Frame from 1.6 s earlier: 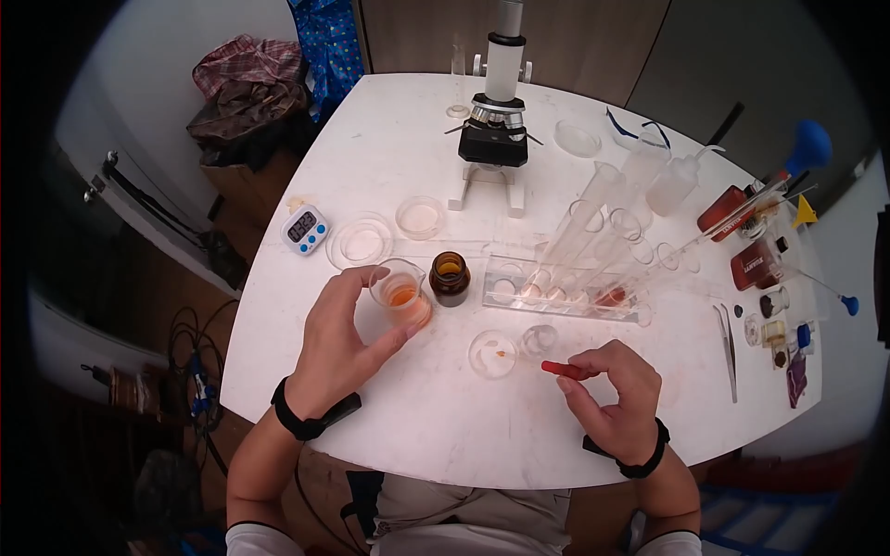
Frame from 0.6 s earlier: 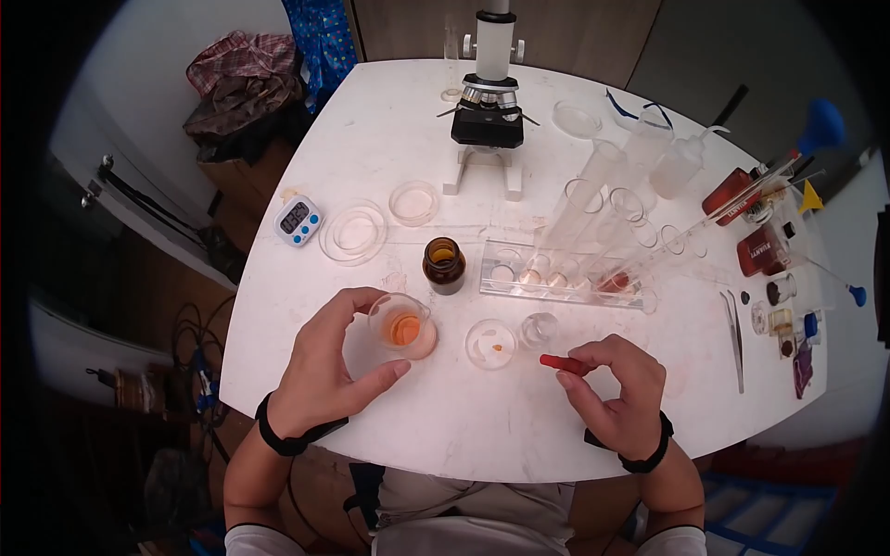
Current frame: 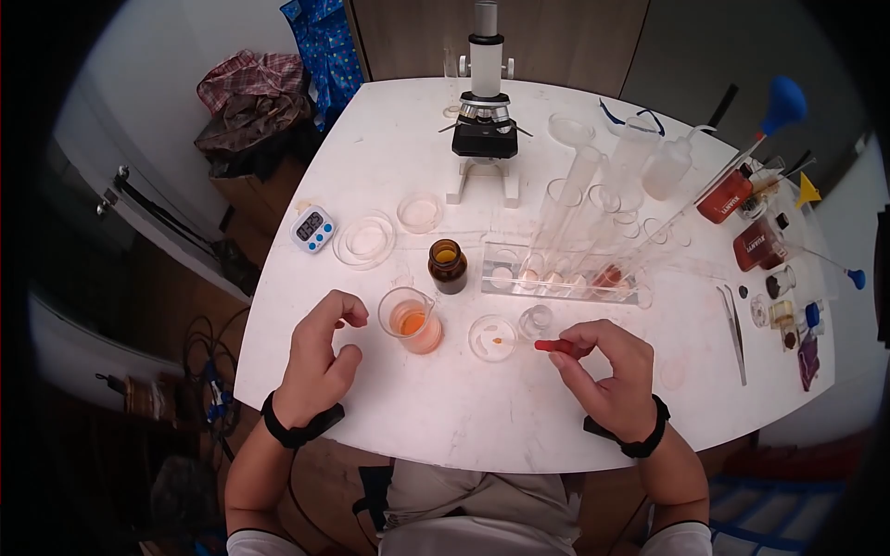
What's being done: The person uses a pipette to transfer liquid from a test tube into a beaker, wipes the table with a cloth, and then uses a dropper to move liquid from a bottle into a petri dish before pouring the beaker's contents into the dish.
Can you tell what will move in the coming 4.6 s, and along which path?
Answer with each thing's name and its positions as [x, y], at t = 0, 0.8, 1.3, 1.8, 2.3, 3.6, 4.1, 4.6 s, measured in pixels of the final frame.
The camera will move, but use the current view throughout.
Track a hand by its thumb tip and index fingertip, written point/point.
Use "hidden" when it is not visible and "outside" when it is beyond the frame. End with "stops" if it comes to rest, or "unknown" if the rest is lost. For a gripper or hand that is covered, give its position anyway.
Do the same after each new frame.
small clear glass beaker: [412, 320] [443, 324] [459, 331] [462, 337] [464, 329] [466, 338] stops
left hand: [357, 342]/[359, 328] [443, 351]/[443, 308] [453, 353]/[458, 313] [444, 359]/[462, 319] [459, 355]/[463, 305] [460, 355]/[480, 314] [460, 353]/[487, 311] [465, 352]/[492, 311]
right hand: [560, 354]/[567, 338] [560, 354]/[570, 336] [558, 362]/[566, 343] [554, 358]/[563, 337] [554, 355]/[562, 333] [539, 365]/[545, 344] [537, 370]/[542, 346] [536, 373]/[542, 347]

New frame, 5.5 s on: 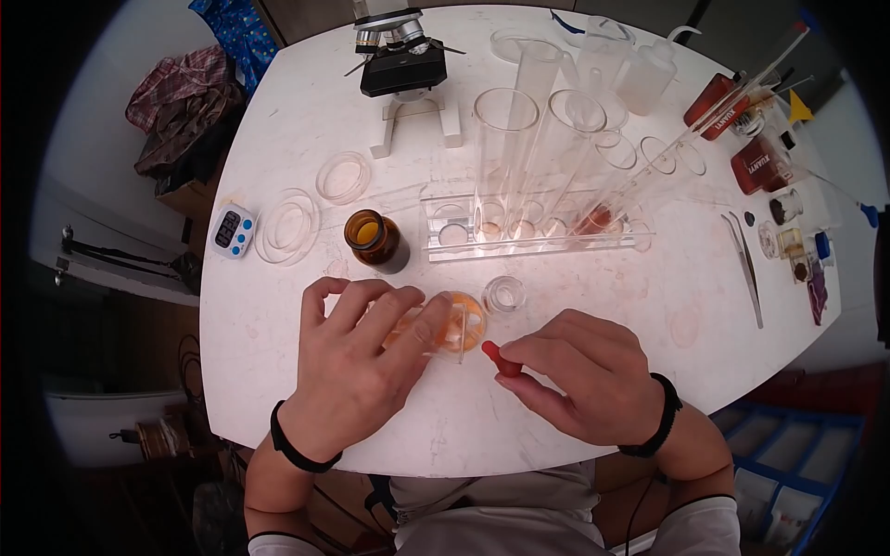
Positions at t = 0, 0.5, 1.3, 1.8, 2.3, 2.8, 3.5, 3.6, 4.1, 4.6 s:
small clear glass beaker: [416, 331] [415, 330] [393, 316] [407, 325] [414, 335] stops
left hand: [420, 350]/[443, 300] [415, 344]/[448, 306] [412, 331]/[441, 301] [429, 341]/[447, 316] [430, 350]/[451, 326] [422, 346]/[442, 327] [422, 351]/[443, 325] [421, 352]/[443, 325] [421, 356]/[441, 316] [417, 362]/[438, 314]
right hand: [511, 380]/[513, 350] [509, 382]/[509, 355] [504, 391]/[508, 370] [510, 380]/[513, 357] [517, 366]/[517, 341] [510, 371]/[508, 350] stops

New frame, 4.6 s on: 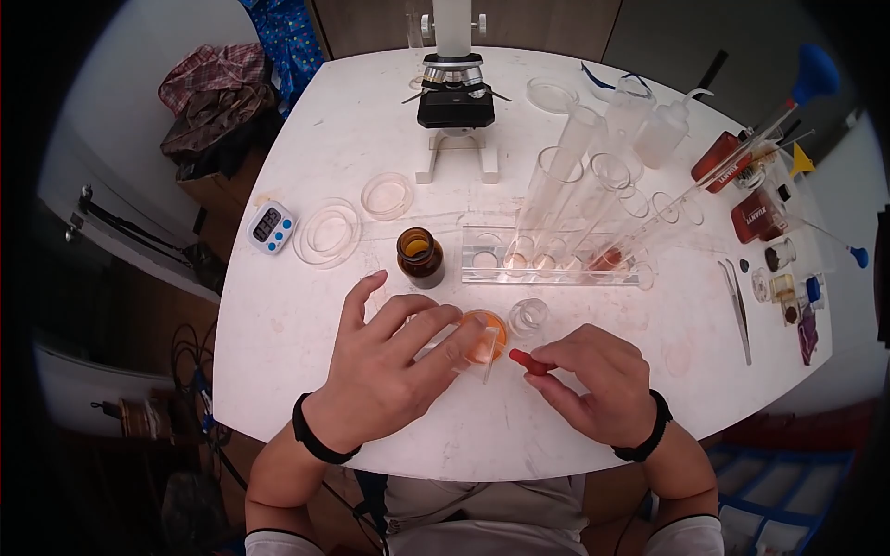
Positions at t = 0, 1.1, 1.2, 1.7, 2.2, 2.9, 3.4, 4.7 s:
small clear glass beaker: [451, 338] [363, 312] [352, 311] [361, 307] stops
glass dropper with red bulb: [510, 353] [529, 347] [529, 350] [530, 343] [522, 348] [512, 349] [503, 353] [603, 299]
left hand: [450, 365]/[479, 322] [388, 340]/[367, 288] [375, 336]/[353, 287] [381, 330]/[362, 284] [374, 342]/[363, 277] [314, 264]/[301, 270] [316, 264]/[306, 267] [344, 280]/[343, 296]
right hand: [537, 376]/[539, 353] [554, 364]/[564, 343] [554, 365]/[563, 345] [554, 364]/[559, 344] [547, 369]/[552, 350] [551, 363]/[551, 350] [545, 363]/[538, 354] [660, 293]/[668, 272]

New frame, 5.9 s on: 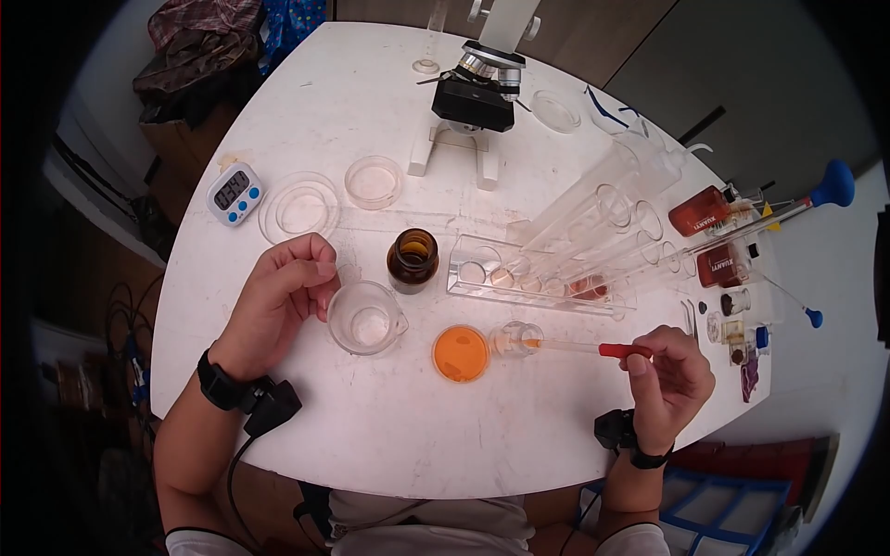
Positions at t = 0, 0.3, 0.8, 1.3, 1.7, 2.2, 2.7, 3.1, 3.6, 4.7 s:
glass dropper with red bulb: [581, 347] [580, 346] [579, 347] [580, 338] [577, 336] [567, 359] [495, 376] [492, 370] [491, 368] [585, 342]
right hand: [630, 358]/[640, 342] [628, 357]/[642, 337] [625, 360]/[640, 339] [635, 350]/[644, 323] [632, 347]/[649, 310] [621, 373]/[660, 347] [533, 378]/[537, 369] [529, 377]/[530, 371] [524, 377]/[530, 364] [639, 346]/[664, 333]

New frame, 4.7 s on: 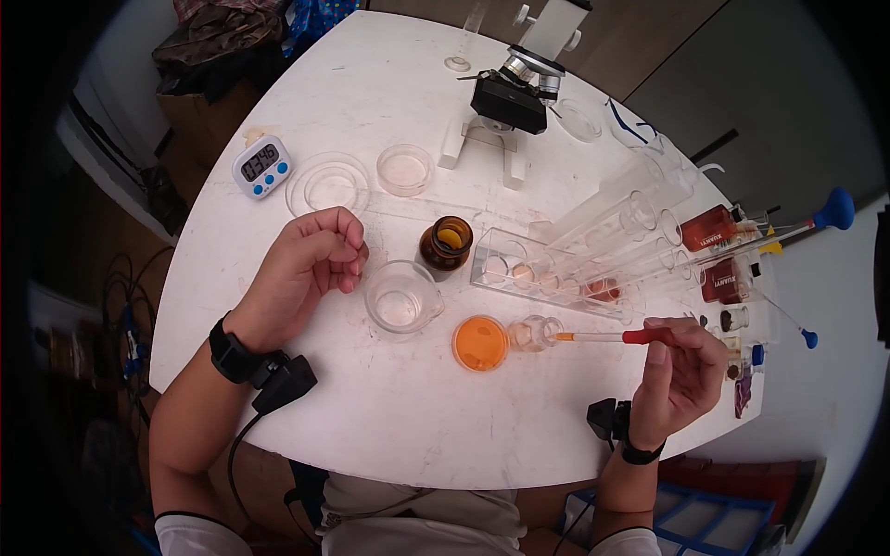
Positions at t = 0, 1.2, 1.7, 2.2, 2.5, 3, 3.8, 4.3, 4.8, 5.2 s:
glass dropper with red bulb: [606, 336] [531, 356] [521, 358] [522, 358] [563, 352] [616, 335] [606, 338] [557, 361] [519, 360] [516, 363]
left hand: [348, 248]/[352, 247] [343, 244]/[347, 259] [341, 267]/[335, 269] [345, 241]/[341, 244] [363, 244]/[343, 244] [363, 238]/[355, 238] [346, 256]/[358, 245] [327, 260]/[350, 254] [327, 256]/[350, 258] [330, 257]/[350, 250]
right hand: [656, 343]/[680, 331] [566, 370]/[584, 361] [551, 367]/[558, 359] [550, 368]/[562, 354] [605, 368]/[631, 353] [664, 348]/[693, 333] [651, 342]/[671, 338] [594, 375]/[618, 372] [548, 372]/[557, 365] [551, 367]/[554, 366]

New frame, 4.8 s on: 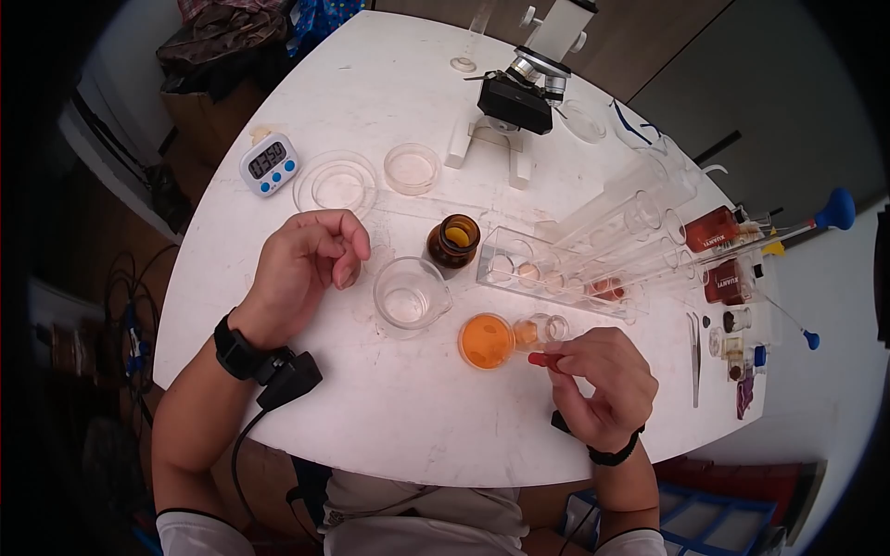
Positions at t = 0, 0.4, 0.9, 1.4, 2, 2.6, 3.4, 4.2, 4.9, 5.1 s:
glass dropper with red bulb: [526, 357] [523, 359] [533, 358] [626, 333] [607, 334] [610, 335] [523, 358] [526, 356] [623, 337] [614, 337]
right hand: [553, 369]/[563, 361] [556, 364]/[560, 362] [567, 369]/[574, 359] [669, 349]/[699, 338] [657, 341]/[673, 334] [652, 342]/[678, 335] [547, 365]/[558, 358] [550, 366]/[563, 354] [667, 349]/[696, 337] [657, 344]/[683, 334]

